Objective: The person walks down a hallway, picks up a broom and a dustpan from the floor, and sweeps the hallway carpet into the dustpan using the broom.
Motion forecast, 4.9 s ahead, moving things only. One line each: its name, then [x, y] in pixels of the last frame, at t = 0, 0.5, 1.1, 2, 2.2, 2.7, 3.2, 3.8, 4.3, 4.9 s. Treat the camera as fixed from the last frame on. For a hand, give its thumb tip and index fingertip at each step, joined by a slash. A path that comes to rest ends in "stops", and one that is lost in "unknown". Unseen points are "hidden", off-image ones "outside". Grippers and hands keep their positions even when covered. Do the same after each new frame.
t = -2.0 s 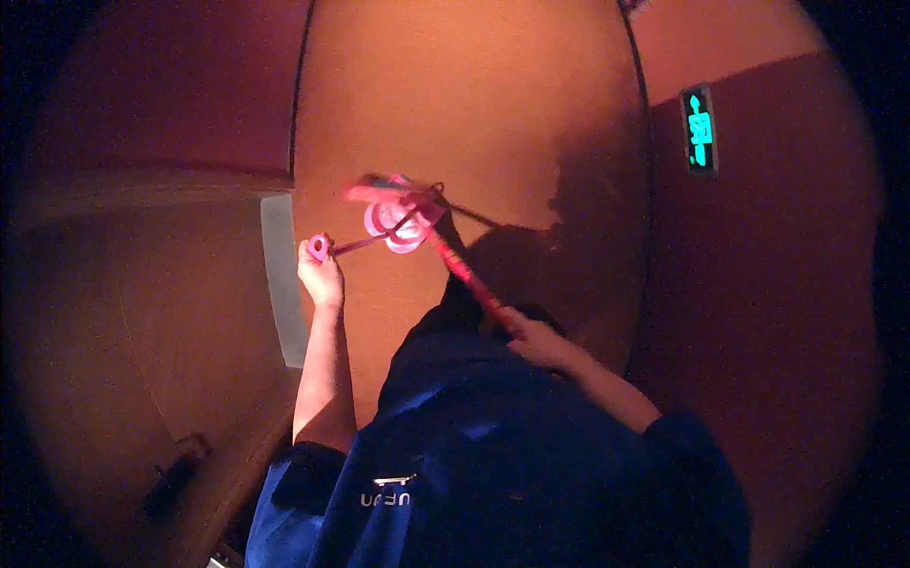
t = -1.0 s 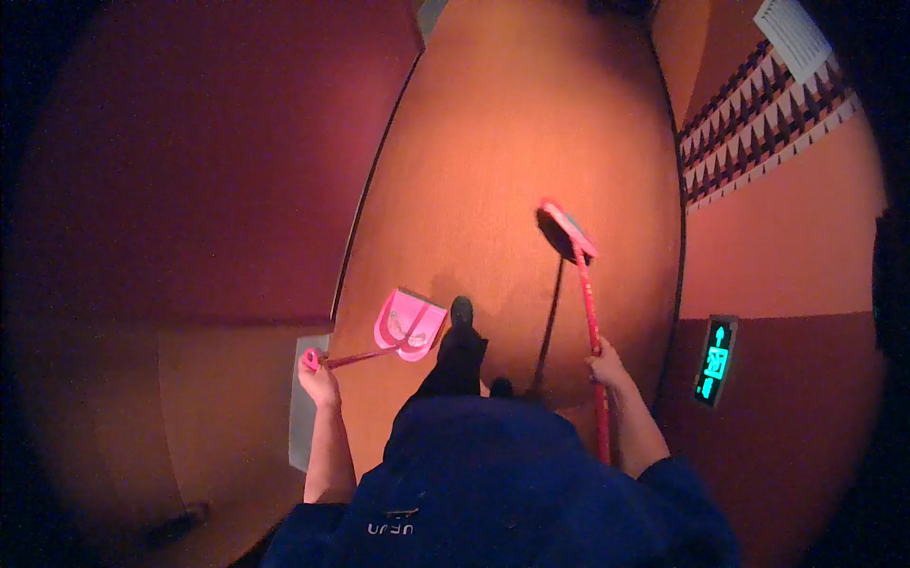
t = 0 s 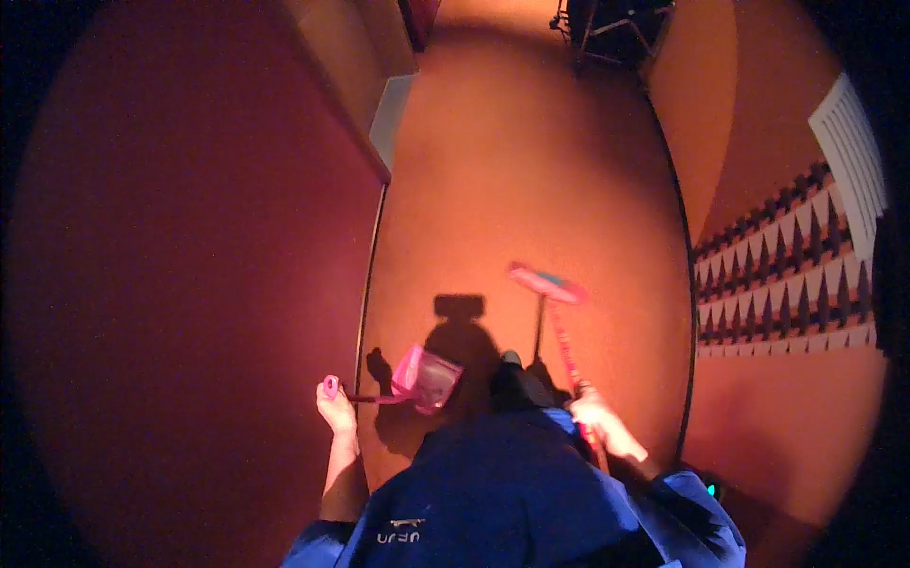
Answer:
red long-handled broom: [563, 341] [530, 267] [449, 254] [409, 241] [409, 299] [415, 140] [421, 121] [425, 186] [430, 109] [453, 116]
pink long-handled dustpan: [422, 382] [411, 331] [377, 303] [353, 293] [348, 292] [354, 225] [357, 189] [358, 174] [359, 172] [362, 179]
left hand: [327, 388]/[329, 389] [324, 362]/[325, 366] [313, 345]/[312, 348] [323, 341]/[322, 343] [318, 339]/[317, 342] [319, 272]/[325, 279] [324, 236]/[326, 237] [332, 218]/[331, 216] [339, 213]/[340, 216] [347, 214]/[345, 217]
right hand: [563, 414]/[570, 397] [571, 327]/[569, 305] [527, 273]/[507, 253] [473, 273]/[454, 258] [499, 288]/[474, 276] [452, 165]/[444, 157] [470, 108]/[453, 104] [504, 139]/[484, 142] [473, 128]/[467, 127] [492, 134]/[484, 128]

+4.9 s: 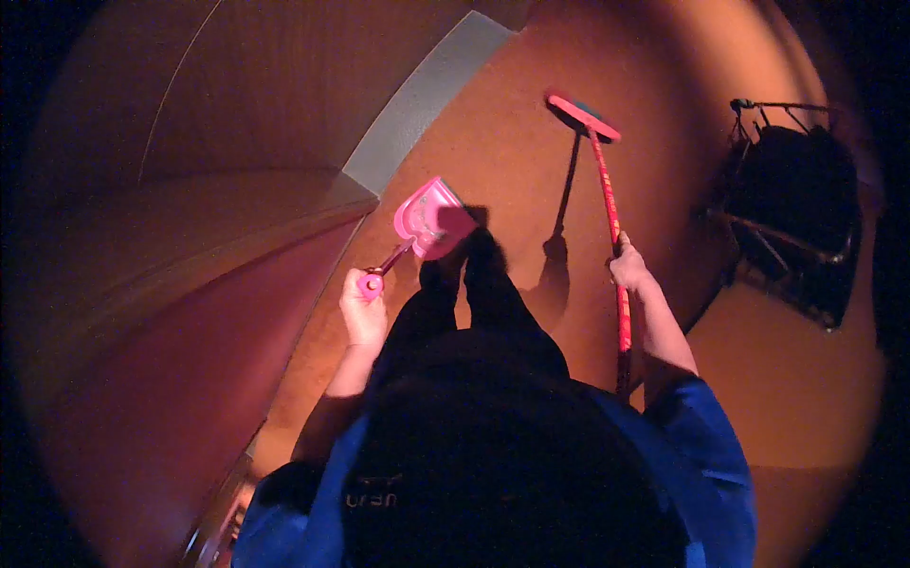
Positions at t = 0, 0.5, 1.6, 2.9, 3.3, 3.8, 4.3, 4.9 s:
red long-handled broom: [607, 187] [497, 285] [592, 274] [564, 138] [601, 167] [663, 172] [712, 160] [675, 84]
pink long-handled dustpan: [431, 223] [412, 240] [448, 199] [464, 155] [510, 141] [582, 117] [614, 100] [616, 17]
left hand: [382, 275]/[377, 285] [369, 249]/[364, 259] [371, 187]/[369, 191] [370, 177]/[367, 173] [409, 160]/[409, 162] [503, 125]/[497, 137] [527, 63]/[521, 74] outside
right hand: [614, 273]/[618, 242] [535, 391]/[539, 358] [563, 345]/[570, 321] [588, 214]/[586, 187] [673, 242]/[661, 221] [683, 268]/[668, 237] [722, 216]/[715, 202] [733, 157]/[719, 141]

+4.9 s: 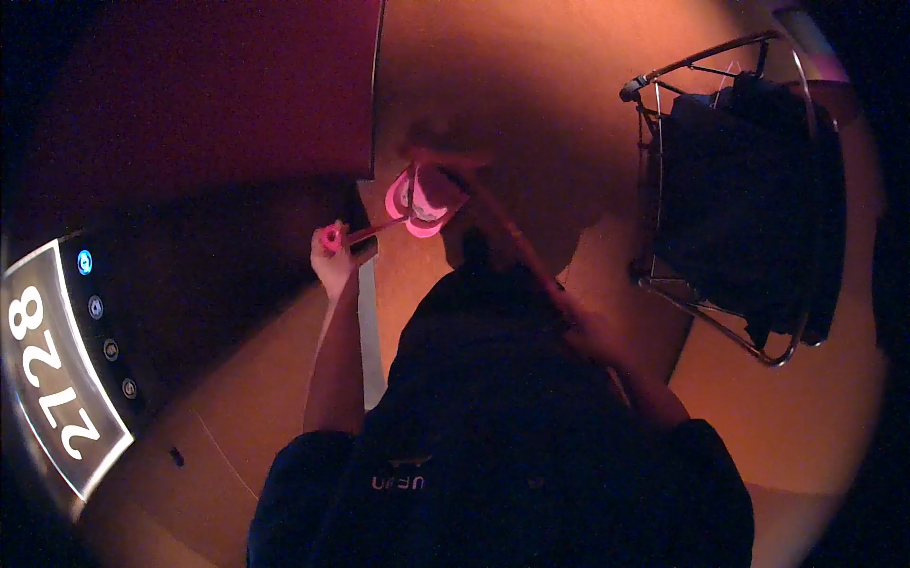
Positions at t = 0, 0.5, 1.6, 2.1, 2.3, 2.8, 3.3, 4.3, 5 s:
red long-handled broom: [513, 233] [504, 179] [588, 16] outside outside outside outside outside outside
pink long-handled dustpan: [424, 200] [460, 132] [432, 35] outside outside outside outside outside outside
left hand: [337, 231]/[339, 236] [349, 155]/[349, 159] [322, 55]/[321, 63] outside outside outside outside outside outside
right hand: [568, 313]/[565, 286] [556, 251]/[537, 221] [611, 62]/[602, 45] outside outside outside outside outside outside

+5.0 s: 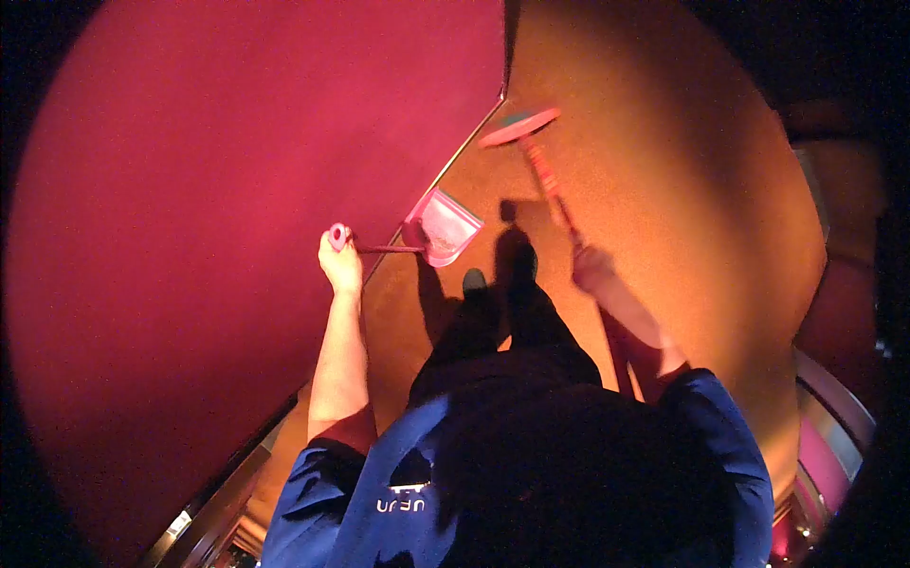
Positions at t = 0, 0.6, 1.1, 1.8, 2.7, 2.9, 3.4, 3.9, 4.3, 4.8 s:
red long-handled broom: [550, 190] [558, 196] [497, 243] [452, 282] [534, 198] [570, 156] [493, 242] [529, 173] [511, 203] [513, 296]
pink long-handled dustpan: [439, 231] [408, 250] [402, 240] [385, 252] [418, 218] [425, 220] [433, 211] [437, 236] [421, 246] [457, 275]
left hand: [347, 228]/[345, 228] [329, 271]/[327, 269] [343, 255]/[341, 257] [341, 271]/[340, 276] [341, 267]/[344, 276] [343, 273]/[344, 278] [351, 231]/[351, 233] [353, 278]/[351, 277] [361, 288]/[360, 289] [393, 330]/[395, 336]
right hand: [572, 274]/[571, 248] [575, 273]/[580, 241] [557, 300]/[556, 271] [517, 356]/[520, 327] [580, 275]/[584, 245] [603, 218]/[603, 191] [573, 291]/[557, 271] [569, 242]/[558, 218] [604, 253]/[589, 222] [590, 324]/[574, 298]

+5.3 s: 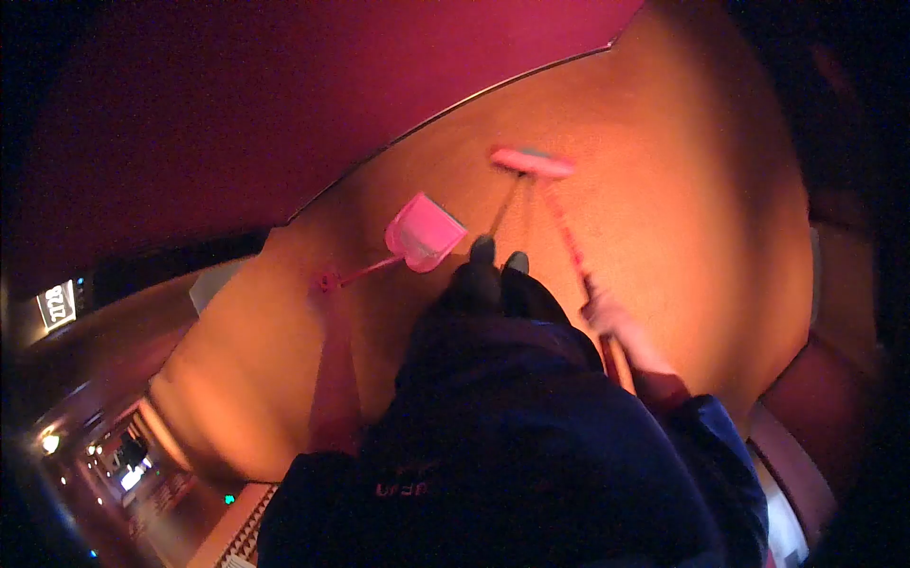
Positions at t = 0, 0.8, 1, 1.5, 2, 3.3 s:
red long-handled broom: [564, 234] [472, 282] [492, 279] [596, 317] [633, 287] [596, 162]
pink long-handled dustpan: [422, 236] [427, 209] [434, 218] [507, 188] [509, 166] [533, 133]
left hand: [327, 268]/[329, 279] [331, 189]/[324, 199] [328, 173]/[325, 184] [424, 123]/[425, 122] [424, 115]/[424, 117] [433, 120]/[435, 120]
right hand: [583, 309]/[588, 275] [443, 364]/[457, 344] [462, 383]/[482, 361] [549, 363]/[557, 353] [605, 338]/[612, 331] [643, 251]/[640, 219]

